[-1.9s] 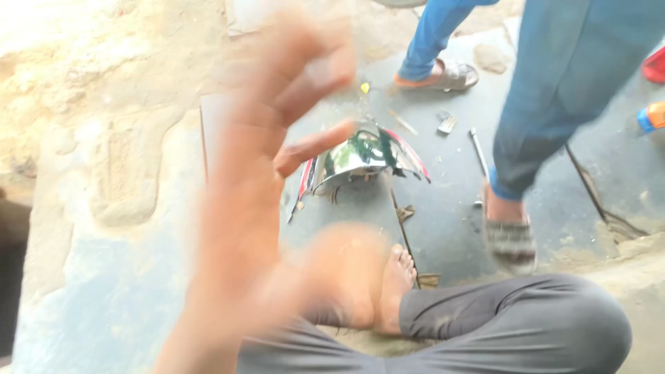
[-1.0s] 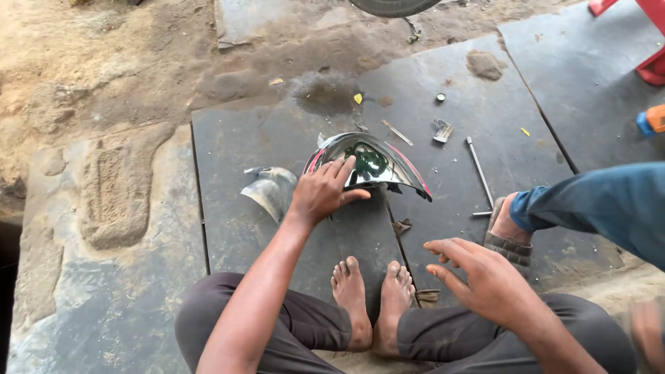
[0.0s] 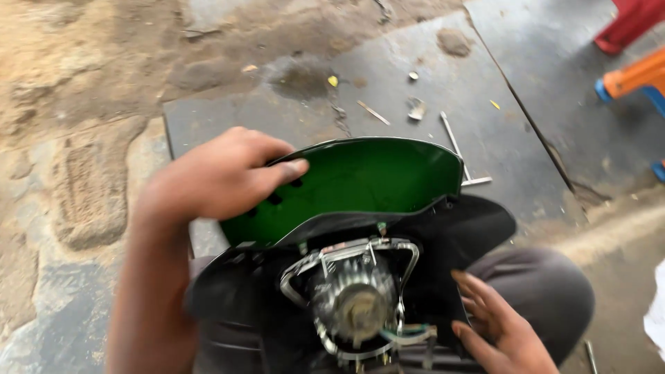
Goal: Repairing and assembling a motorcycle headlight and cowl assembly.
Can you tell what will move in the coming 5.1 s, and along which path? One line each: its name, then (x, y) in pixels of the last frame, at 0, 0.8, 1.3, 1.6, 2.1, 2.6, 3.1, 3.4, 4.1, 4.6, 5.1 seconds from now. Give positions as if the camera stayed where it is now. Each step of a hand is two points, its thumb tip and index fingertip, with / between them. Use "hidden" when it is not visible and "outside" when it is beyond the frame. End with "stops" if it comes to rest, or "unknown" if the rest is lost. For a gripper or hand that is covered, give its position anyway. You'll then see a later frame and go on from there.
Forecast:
black headlight cowl with green visor: (351, 260) (351, 281) (404, 272) (361, 256) (362, 269) (358, 267) (354, 270) (356, 271) (331, 269) (374, 296) (362, 296)
green and yellow screwdriver: hidden outside outside outside (532, 317) (531, 313) (528, 310) (536, 312) (464, 324) (438, 312) (441, 312)
left hand: (297, 166)/(289, 167) (330, 268)/(340, 285) (314, 244)/(354, 254) (313, 237)/(361, 243) (312, 244)/(367, 248) (313, 246)/(368, 244) (316, 249)/(369, 245) (319, 251)/(370, 245) (310, 244)/(362, 240) (335, 255)/(324, 252) (336, 256)/(334, 247)
right hand: (457, 321)/(464, 268) outside outside unknown

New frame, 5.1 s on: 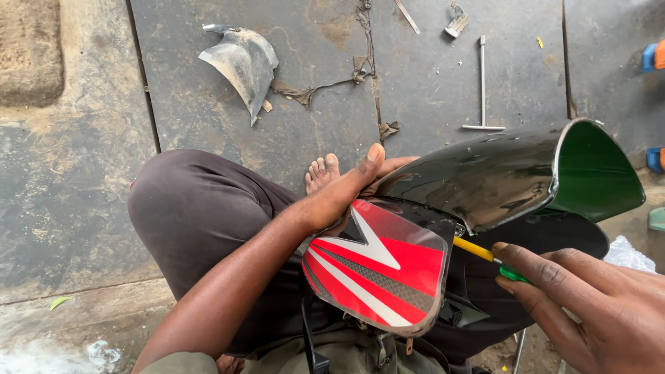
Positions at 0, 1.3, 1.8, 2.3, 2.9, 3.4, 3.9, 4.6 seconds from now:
black headlight cowl with green visor: (457, 231) (454, 225) (437, 244) (444, 259) (439, 245) (480, 239) (452, 251) (446, 232)
green and yellow screwdriver: (488, 256) (473, 252) (626, 321) hidden hidden hidden hidden hidden
left hand: (375, 167)/(355, 154) (385, 157)/(413, 162) (350, 145)/(400, 162) (371, 152)/(407, 174) (371, 154)/(406, 181) (404, 205)/(419, 184) (406, 167)/(429, 176) (373, 151)/(398, 170)
right hand: (516, 296)/(504, 245) (512, 283)/(513, 245) (605, 311)/(618, 304) (509, 336)/(517, 329) (487, 255)/(486, 235) (467, 260)/(460, 239) (450, 250)/(444, 233) (408, 219)/(396, 202)

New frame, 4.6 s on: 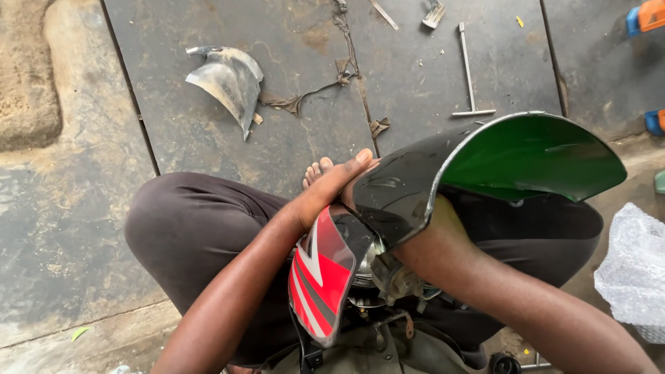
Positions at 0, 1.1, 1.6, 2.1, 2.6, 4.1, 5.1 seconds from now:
black headlight cowl with green visor: (426, 223) (306, 151) (455, 258) (437, 258) (444, 256) (404, 200) (402, 198)
green and yellow screwdriver: hidden hidden (551, 298) (551, 298) (488, 307) (546, 354) (544, 362)
left hand: (344, 152)/(375, 166) (291, 160)/(305, 159) (249, 126)/(323, 134) (390, 154)/(373, 102) (464, 264)/(453, 227) (438, 244)/(429, 202) (437, 243)/(430, 203)
right hand: (379, 219)/(363, 204) (457, 287)/(462, 275) (583, 318)/(605, 321) (506, 360)/(533, 363) (470, 314)/(486, 314) outside/(557, 353) outside/(556, 360)

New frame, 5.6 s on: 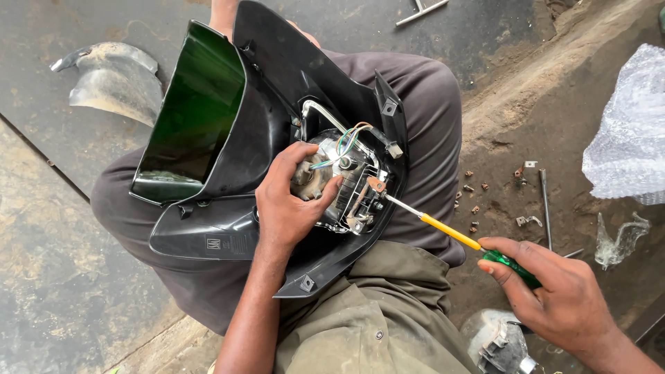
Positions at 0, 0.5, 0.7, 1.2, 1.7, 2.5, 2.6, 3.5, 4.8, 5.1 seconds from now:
black headlight cowl with green visor: (283, 154) (284, 153) (281, 153) (282, 156) (281, 155) (283, 153) (283, 154) (334, 151) (335, 165) (324, 163)
green and yellow screwdriver: (473, 244) (470, 260) (462, 263) (462, 262) (464, 256) (467, 249) (465, 250) (504, 217) (495, 222) (495, 222)
steel T-handle socket wrench: (547, 215) (547, 215) (547, 215) (547, 215) (547, 215) (547, 215) (547, 215) (547, 215) hidden (585, 277)
left hand: (338, 178)/(314, 146) (345, 192)/(324, 156) (347, 212)/(355, 198) (353, 225)/(353, 202) (355, 224)/(355, 202) (354, 218)/(358, 196) (355, 220)/(358, 196) (370, 205)/(380, 185) (367, 202)/(375, 184) (367, 190)/(353, 153)
right hand: (485, 269)/(485, 238) (490, 283)/(488, 254) (476, 287)/(476, 259) (475, 285)/(478, 258) (480, 284)/(477, 252) (485, 274)/(483, 245) (473, 265)/(474, 238) (495, 229)/(508, 226) unknown

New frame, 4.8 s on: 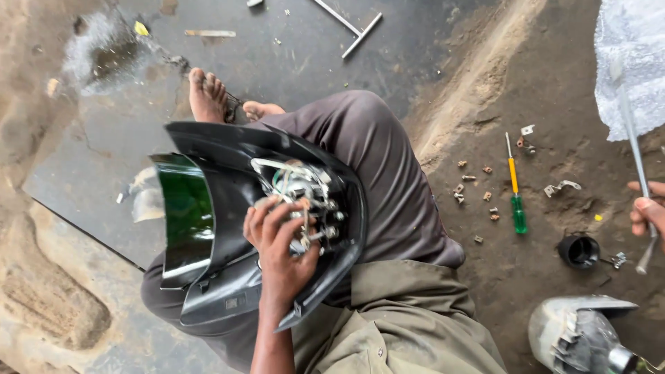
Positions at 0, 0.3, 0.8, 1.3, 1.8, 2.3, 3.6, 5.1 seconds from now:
black headlight cowl with green visor: (265, 218) (247, 225) (219, 235) (216, 230) (216, 233) (215, 237) (217, 230) hidden
steel T-handle socket wrench: hidden (568, 241) (455, 248) (459, 251) (454, 243) (447, 239) (462, 225) (509, 268)
left hand: (313, 237)/(308, 221) (302, 229)/(265, 209) (292, 239)/(230, 210) (292, 238)/(234, 208) unknown

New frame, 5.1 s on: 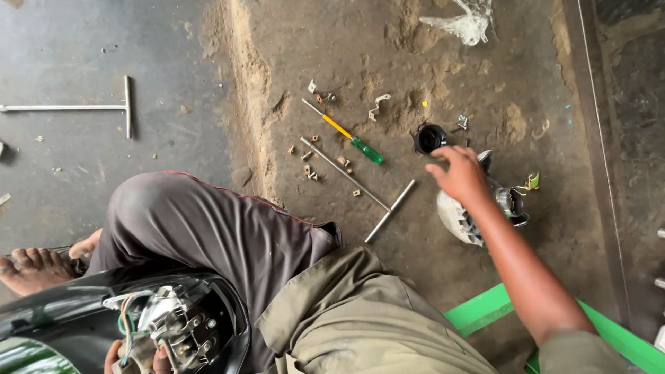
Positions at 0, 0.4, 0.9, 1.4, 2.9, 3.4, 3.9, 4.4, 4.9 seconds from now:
black headlight cowl with green visor: hidden (131, 325) (127, 331) (134, 339) (146, 338) (154, 333) (87, 373) outside outside
small silver bolt: hidden hidden hidden hidden hidden (494, 120) (432, 38) outside outside
right hand: (428, 172)/(433, 163) (466, 182)/(471, 180) (458, 181)/(465, 174) (451, 160)/(459, 151) (467, 97)/(465, 93) (490, 111)/(495, 102) (438, 42)/(433, 39) outside outside

